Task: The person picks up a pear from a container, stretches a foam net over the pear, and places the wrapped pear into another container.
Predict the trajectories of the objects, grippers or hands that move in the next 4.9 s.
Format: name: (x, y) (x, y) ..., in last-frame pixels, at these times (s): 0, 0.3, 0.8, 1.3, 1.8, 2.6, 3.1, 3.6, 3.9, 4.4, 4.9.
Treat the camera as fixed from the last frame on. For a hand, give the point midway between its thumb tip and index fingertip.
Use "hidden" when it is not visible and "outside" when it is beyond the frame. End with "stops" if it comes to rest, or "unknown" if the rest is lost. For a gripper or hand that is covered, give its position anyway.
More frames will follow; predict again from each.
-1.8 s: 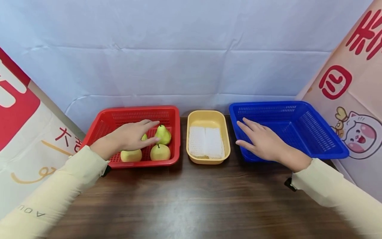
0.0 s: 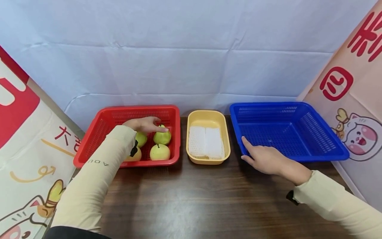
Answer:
green pear: (162, 137) (162, 137) (163, 135) (163, 135) (164, 134) (163, 130) (159, 120) (161, 118) (163, 120) (167, 123) (175, 138)
left hand: (168, 126) (169, 128) (169, 133) (171, 138) (171, 138) (171, 129) (167, 121) (167, 120) (170, 121) (174, 125) (184, 138)

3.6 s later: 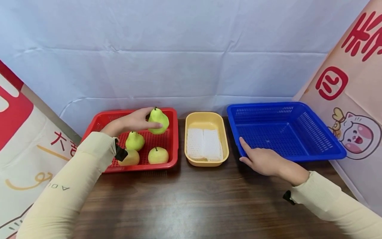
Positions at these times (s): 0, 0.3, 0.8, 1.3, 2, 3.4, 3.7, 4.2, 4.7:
green pear: (158, 121) (161, 123) (164, 127) (173, 142) (183, 163) (202, 185) (205, 187) (207, 187) (208, 187)
left hand: (165, 123) (167, 124) (171, 128) (182, 141) (192, 161) (211, 183) (213, 184) (215, 185) (216, 185)

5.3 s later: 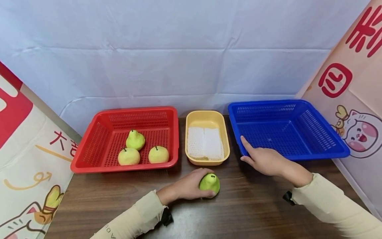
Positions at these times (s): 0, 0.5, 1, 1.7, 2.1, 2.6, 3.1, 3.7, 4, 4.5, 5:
left hand: (219, 182) (219, 183) (220, 184) (216, 182) (211, 176) (210, 169) (213, 160) (219, 142) (218, 144) (216, 150) (217, 151)

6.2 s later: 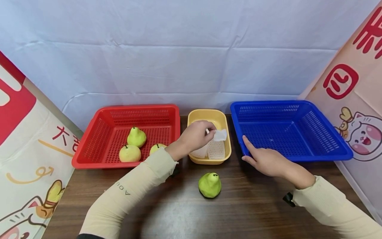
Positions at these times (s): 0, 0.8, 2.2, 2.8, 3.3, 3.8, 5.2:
white foam net sleeve: (217, 135) (219, 126) (229, 128) (223, 121) (225, 126) (226, 127) (224, 133)
left hand: (220, 131) (215, 124) (224, 134) (228, 140) (222, 134) (219, 137) (210, 119)
right hand: (246, 147) (246, 146) (232, 142) (236, 137) (239, 139) (242, 139) (239, 142)

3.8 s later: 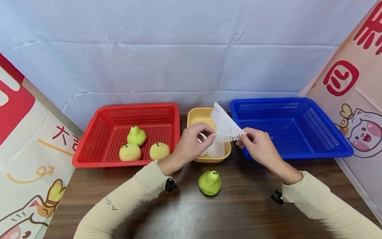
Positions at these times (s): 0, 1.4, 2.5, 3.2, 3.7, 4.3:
white foam net sleeve: (226, 125) (223, 131) (219, 129) (218, 131) (214, 137) (212, 143)
left hand: (219, 135) (210, 117) (205, 118) (203, 119) (203, 122) (209, 128)
right hand: (242, 137) (238, 140) (238, 142) (237, 144) (233, 147) (230, 157)

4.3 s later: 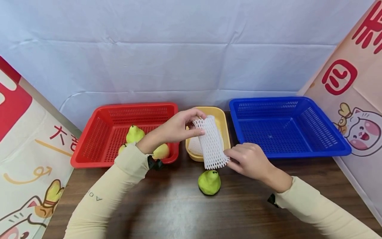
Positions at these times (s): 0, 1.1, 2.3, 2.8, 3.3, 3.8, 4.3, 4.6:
white foam net sleeve: (211, 143) (213, 160) (212, 170) (214, 168) (213, 168) (212, 170) (213, 172) (211, 174)
left hand: (209, 128) (218, 152) (219, 165) (210, 161) (213, 174) (212, 180) stops
right hand: (230, 156) (228, 167) (229, 174) (228, 173) (228, 173) (226, 171) (221, 175) (220, 179)

